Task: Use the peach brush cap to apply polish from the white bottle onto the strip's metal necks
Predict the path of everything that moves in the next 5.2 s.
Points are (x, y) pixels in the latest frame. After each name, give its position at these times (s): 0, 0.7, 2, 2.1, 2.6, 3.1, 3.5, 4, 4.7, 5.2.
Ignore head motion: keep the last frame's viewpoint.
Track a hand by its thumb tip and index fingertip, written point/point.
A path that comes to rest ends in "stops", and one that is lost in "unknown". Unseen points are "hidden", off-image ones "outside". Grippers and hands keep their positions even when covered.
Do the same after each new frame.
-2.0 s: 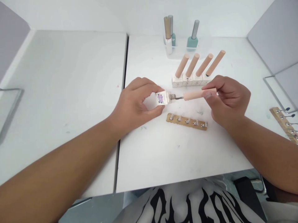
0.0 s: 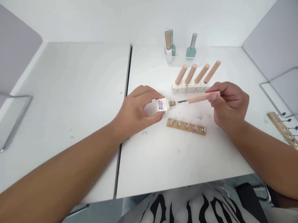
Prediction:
peach brush cap: (201, 97) (188, 101) (198, 105) (198, 107) (195, 113) (195, 112) (195, 111) (197, 110) (197, 112) (200, 112)
right hand: (209, 95)/(206, 97) (194, 98)/(194, 101) (203, 99)/(204, 105) (203, 101)/(203, 108) (199, 108)/(199, 112) (199, 107)/(199, 111) (199, 106)/(200, 110) (202, 106)/(200, 109) (202, 108)/(202, 111) (204, 108)/(204, 111)

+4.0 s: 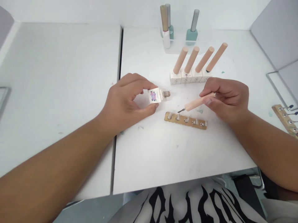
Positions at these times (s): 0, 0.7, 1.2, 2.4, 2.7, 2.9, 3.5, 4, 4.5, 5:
white polish bottle with flower label: (157, 95) (157, 95) (157, 95) (160, 99) (162, 101) (162, 101) (164, 99) (165, 100) (163, 100) (160, 99)
peach brush cap: (197, 102) (198, 104) (201, 104) (205, 92) (202, 90) (199, 91) (187, 93) (186, 96) (198, 91) (199, 95)
left hand: (156, 101)/(158, 94) (156, 103)/(159, 93) (156, 103)/(158, 93) (159, 106)/(163, 95) (160, 107)/(163, 96) (161, 107)/(163, 96) (163, 106)/(166, 96) (164, 106)/(167, 98) (162, 106)/(165, 97) (158, 105)/(163, 95)
right hand: (203, 97)/(201, 101) (204, 100)/(203, 103) (206, 100)/(206, 103) (214, 84)/(210, 91) (209, 82)/(207, 90) (207, 83)/(205, 91) (189, 91)/(191, 95) (189, 92)/(194, 97) (203, 84)/(205, 94) (204, 86)/(206, 95)

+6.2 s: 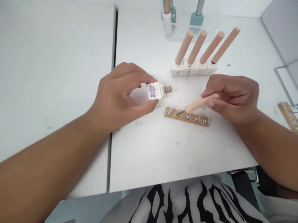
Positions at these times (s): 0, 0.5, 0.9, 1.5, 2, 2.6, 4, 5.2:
peach brush cap: (200, 104) (201, 104) (203, 103) (204, 103) (204, 103) (205, 101) (205, 101) (205, 85)
right hand: (204, 103)/(205, 101) (206, 104)/(207, 101) (207, 101)/(208, 103) (208, 103)/(209, 102) (208, 103)/(208, 101) (209, 100)/(209, 99) (210, 100)/(210, 98) (213, 83)/(211, 82)

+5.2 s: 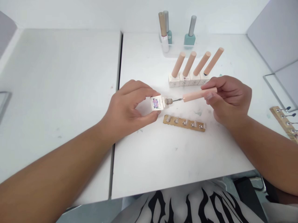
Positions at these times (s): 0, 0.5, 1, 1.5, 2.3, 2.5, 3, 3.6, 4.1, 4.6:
peach brush cap: (197, 95) (186, 96) (185, 100) (187, 95) (193, 93) (195, 94) (196, 101) (196, 95) (187, 98) (191, 96)
right hand: (204, 93)/(202, 92) (188, 94)/(190, 97) (184, 103)/(190, 102) (191, 87)/(199, 99) (198, 82)/(204, 95) (200, 82)/(204, 94) (201, 91)/(203, 98) (203, 87)/(202, 94) (188, 97)/(190, 99) (194, 92)/(194, 98)

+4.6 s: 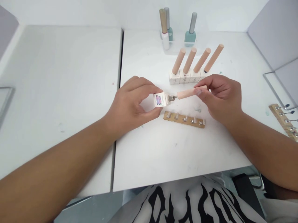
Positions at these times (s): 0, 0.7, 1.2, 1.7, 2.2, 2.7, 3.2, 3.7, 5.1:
white polish bottle with flower label: (162, 99) (158, 99) (155, 97) (155, 97) (155, 98) (156, 98) (155, 98) (155, 98) (161, 99)
peach brush cap: (190, 92) (195, 91) (199, 103) (194, 102) (194, 102) (193, 102) (193, 100) (194, 100) (187, 92)
left hand: (159, 105)/(165, 96) (158, 105)/(161, 96) (153, 104)/(157, 94) (155, 105)/(156, 94) (155, 105)/(156, 93) (155, 104)/(157, 94) (154, 104)/(157, 95) (154, 105)/(158, 94) (158, 104)/(162, 96)
right hand: (193, 88)/(194, 94) (200, 82)/(202, 90) (202, 97)/(201, 99) (198, 98)/(196, 99) (198, 97)/(197, 98) (196, 97)/(196, 98) (197, 96)/(196, 97) (197, 96)/(197, 97) (189, 90)/(190, 93)

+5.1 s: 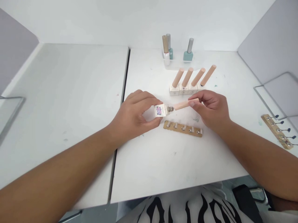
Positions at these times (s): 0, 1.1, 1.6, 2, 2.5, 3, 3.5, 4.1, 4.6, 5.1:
white polish bottle with flower label: (162, 110) (159, 108) (154, 108) (154, 108) (153, 106) (152, 106) (153, 107) stops
peach brush cap: (185, 104) (197, 104) (200, 117) (199, 116) stops
left hand: (160, 114)/(163, 107) (157, 113)/(161, 104) (152, 113)/(157, 104) (153, 114)/(157, 104) (154, 113)/(151, 107) (151, 115)/(150, 102) (153, 113)/(150, 107) (153, 116)/(152, 106) (156, 115)/(154, 106) (154, 117)/(154, 104)
right hand: (188, 102)/(188, 105) (201, 100)/(204, 107) (201, 112)/(205, 116) (201, 111)/(205, 114) (200, 111)/(202, 113) (200, 110)/(202, 112) (201, 111)/(201, 112) (200, 113)/(202, 111) (200, 114)/(201, 112) (202, 112)/(201, 110)

